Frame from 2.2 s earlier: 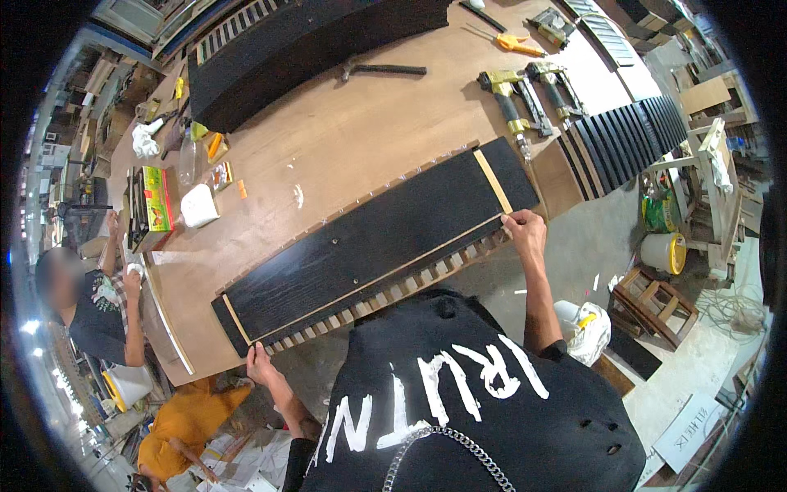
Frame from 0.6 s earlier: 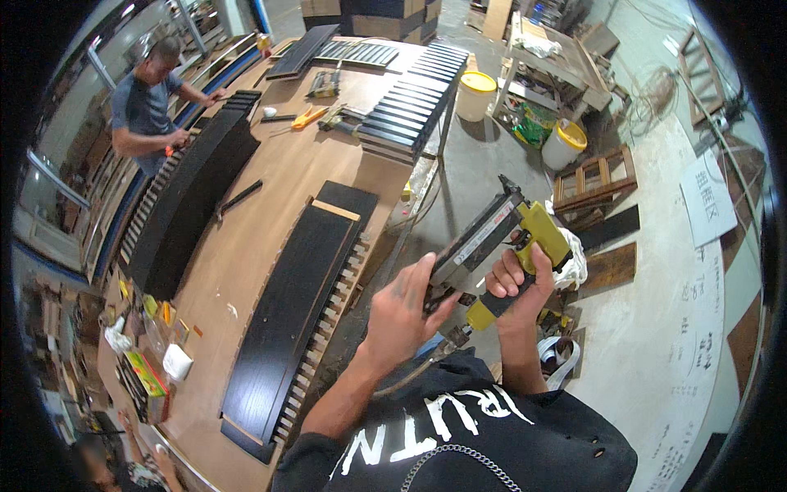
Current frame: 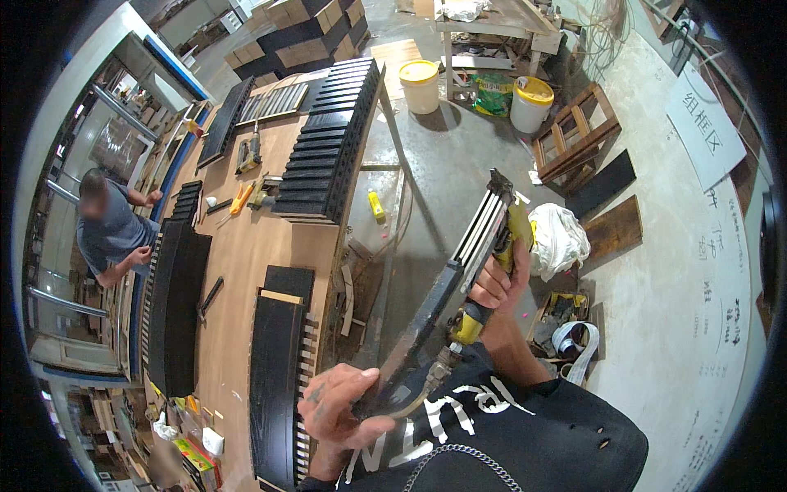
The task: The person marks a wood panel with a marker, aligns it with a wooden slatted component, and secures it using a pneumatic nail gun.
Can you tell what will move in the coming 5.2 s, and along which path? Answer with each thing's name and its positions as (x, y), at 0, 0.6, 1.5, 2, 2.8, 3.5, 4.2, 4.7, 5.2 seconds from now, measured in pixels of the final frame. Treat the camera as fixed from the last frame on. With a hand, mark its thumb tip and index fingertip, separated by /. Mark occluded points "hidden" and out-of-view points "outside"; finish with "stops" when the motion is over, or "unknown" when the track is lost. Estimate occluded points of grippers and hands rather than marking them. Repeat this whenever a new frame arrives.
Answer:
yellow pneumatic nail gun: (486, 252) (424, 212) (422, 239) (368, 281) (362, 275) (670, 376) (663, 365) (553, 280) (433, 260)
orange strip of nails: (219, 413) (219, 413) (219, 413) (220, 383) (251, 227) hidden hidden hidden (358, 264)
left hand: (408, 418)/(369, 370) (432, 405)/(397, 332) (254, 360)/(258, 363) (226, 416)/(227, 423) (271, 231)/(287, 230) (242, 300)/(253, 300) (247, 291)/(258, 291) (372, 263)/(376, 238) (416, 295)/(389, 256)
right hand: (524, 239)/(495, 240) (475, 217)/(453, 203) (447, 213)/(437, 191) (424, 253)/(413, 259) (426, 278)/(393, 271) (680, 374)/(674, 379) (674, 362)/(669, 365) (588, 295)/(578, 278) (514, 263)/(491, 239)

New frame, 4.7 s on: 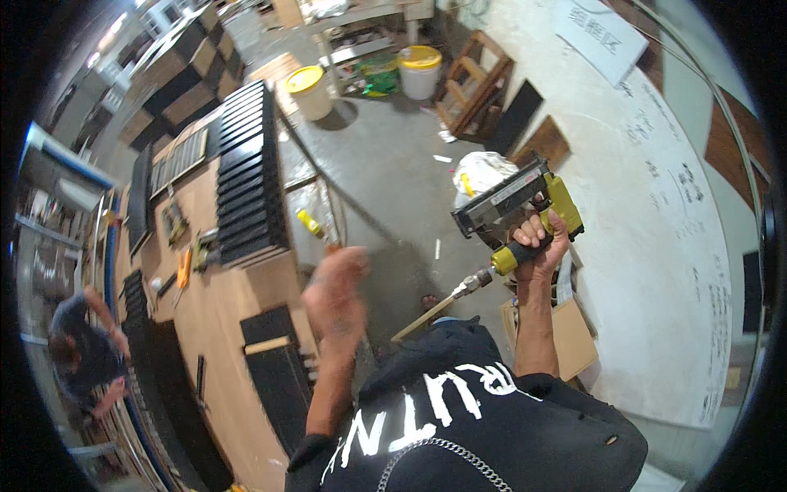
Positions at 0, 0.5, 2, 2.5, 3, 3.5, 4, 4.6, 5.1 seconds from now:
yellow pneumatic nail gun: (523, 212) (436, 222) (448, 246) (435, 268) (434, 264) (425, 261) (404, 266) (367, 237) (373, 225)
orange strip of nails: hidden (326, 286) (212, 393) (304, 362) (300, 365) (279, 368) (295, 262) (310, 202) hidden
left hand: (352, 268)/(347, 243) (407, 279)/(366, 254) (289, 323)/(298, 301) (385, 301)/(375, 302) (372, 302)/(369, 303) (372, 299)/(360, 305) (365, 277)/(361, 253) (198, 408)/(222, 356) (221, 317)/(240, 269)
right hand: (555, 212)/(540, 202) (482, 211)/(452, 199) (486, 233)/(438, 225) (477, 270)/(427, 281) (473, 271)/(422, 276) (467, 267)/(415, 275) (445, 264)/(404, 280) (415, 197)/(374, 195) (410, 199)/(377, 209)

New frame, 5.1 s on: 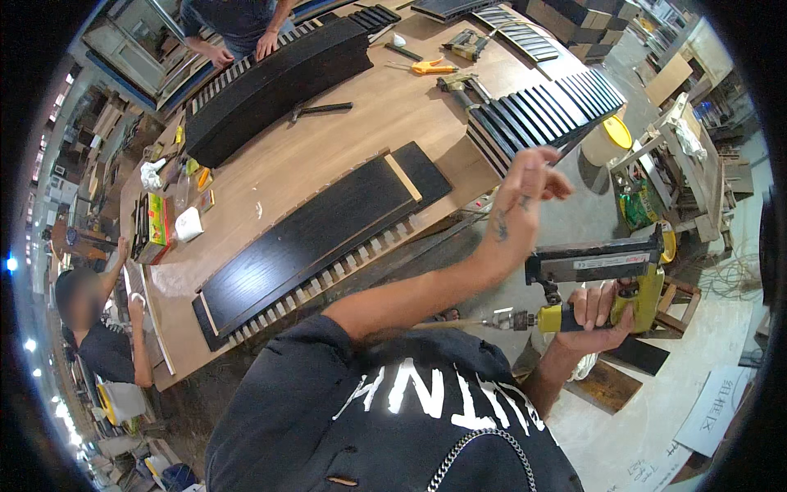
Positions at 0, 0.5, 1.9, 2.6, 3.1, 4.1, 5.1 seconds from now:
yellow pneumatic nail gun: (609, 280) (566, 269) (407, 170) (398, 177) (396, 172) (384, 183) (365, 188)
left hand: (531, 155)/(557, 162) (365, 194)/(358, 190) (365, 197)/(358, 190) (363, 191)/(358, 184) (363, 190)/(358, 183) (358, 208)/(346, 180) (332, 186)/(325, 179)
right hand: (635, 307)/(625, 283) (553, 279)/(557, 276) (390, 182)/(410, 177) (379, 188)/(402, 184) (376, 185)/(397, 182) (363, 198)/(388, 190) (348, 201)/(367, 191)

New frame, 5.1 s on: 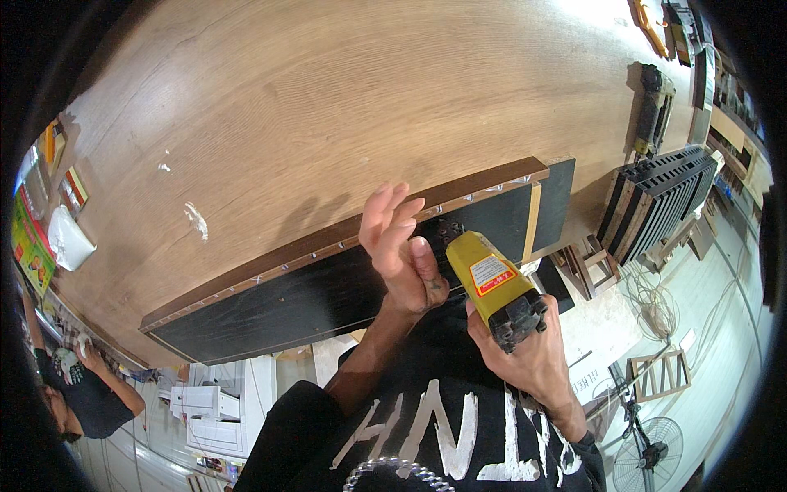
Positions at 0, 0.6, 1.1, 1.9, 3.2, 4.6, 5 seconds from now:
yellow pneumatic nail gun: (492, 280) (504, 275) (535, 325) (463, 299) (448, 312) (406, 323) (396, 327)
left hand: (421, 239)/(406, 215) (390, 244)/(369, 216) (219, 271)/(210, 262) (228, 287)/(218, 272) (230, 287)/(220, 273) stops
right hand: (468, 330)/(490, 281) (482, 328)/(498, 288) (506, 348)/(537, 316) (424, 342)/(457, 297) (411, 356)/(449, 306) (374, 365)/(408, 321) (366, 365)/(396, 321)

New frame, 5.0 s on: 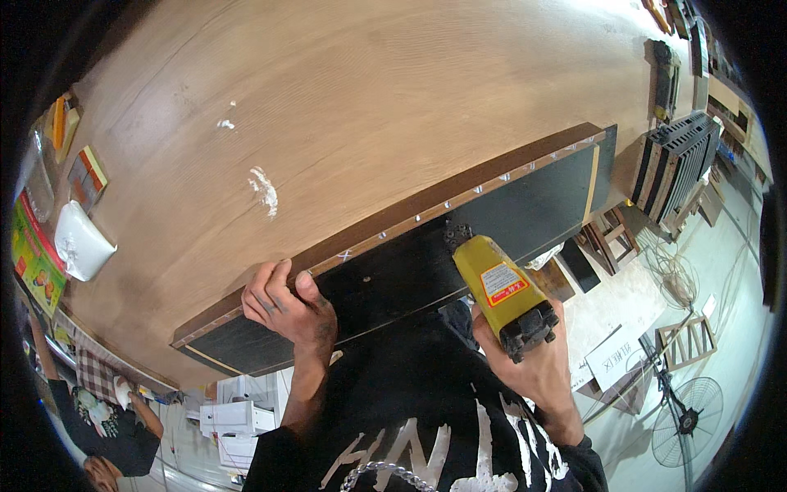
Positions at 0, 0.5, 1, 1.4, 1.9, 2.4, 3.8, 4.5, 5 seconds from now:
yellow pneumatic nail gun: (499, 289) (479, 298) (473, 298) (449, 311) (446, 313) (449, 298) (389, 336) (372, 343) (374, 344)
left hand: (303, 273)/(284, 263) (304, 273)/(285, 261) (308, 272)/(286, 260) (311, 272)/(289, 259) (311, 272)/(290, 260) (310, 263)/(289, 256) (188, 328)/(186, 316) stops
right hand: (471, 336)/(497, 282) (456, 346)/(473, 302) (451, 347)/(472, 309) (430, 357)/(447, 314) (423, 358)/(441, 318) (428, 353)/(463, 296) (366, 382)/(387, 328) (345, 387)/(368, 341) (344, 390)/(376, 338)

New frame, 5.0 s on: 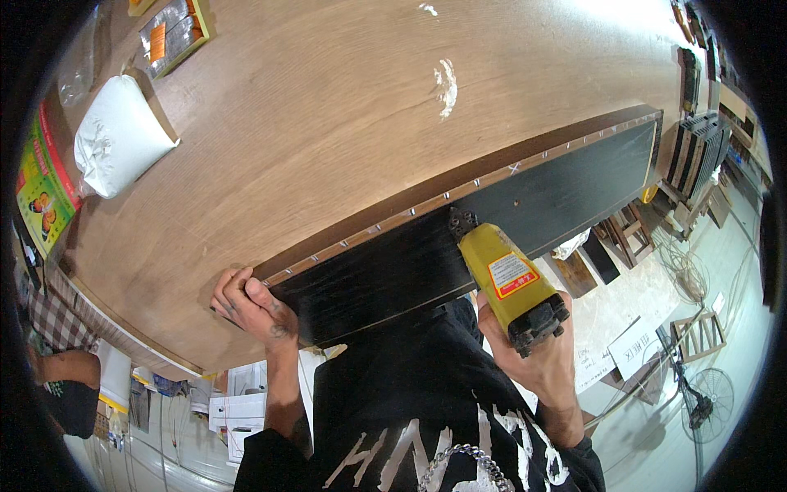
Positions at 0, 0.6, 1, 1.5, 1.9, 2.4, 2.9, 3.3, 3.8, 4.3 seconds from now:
yellow pneumatic nail gun: (508, 279) (480, 292) (483, 289) (460, 301) (454, 302) (471, 296) (458, 329) (425, 314) (421, 311) (409, 323)
left hand: (254, 281)/(246, 269) (256, 276)/(249, 265) (256, 277)/(250, 266) (253, 277)/(255, 268) (252, 277)/(253, 268) (253, 277)/(233, 269) (271, 289)/(223, 267) (278, 292)/(234, 274) (277, 295)/(232, 276) (284, 298)/(231, 278)
right hand: (471, 339)/(506, 274) (449, 350)/(485, 285) (443, 347)/(480, 285) (427, 355)/(461, 298) (423, 360)/(449, 308) (439, 336)/(458, 305) (435, 352)/(448, 334) (396, 340)/(411, 325) (386, 343)/(402, 325) (374, 362)/(393, 331)

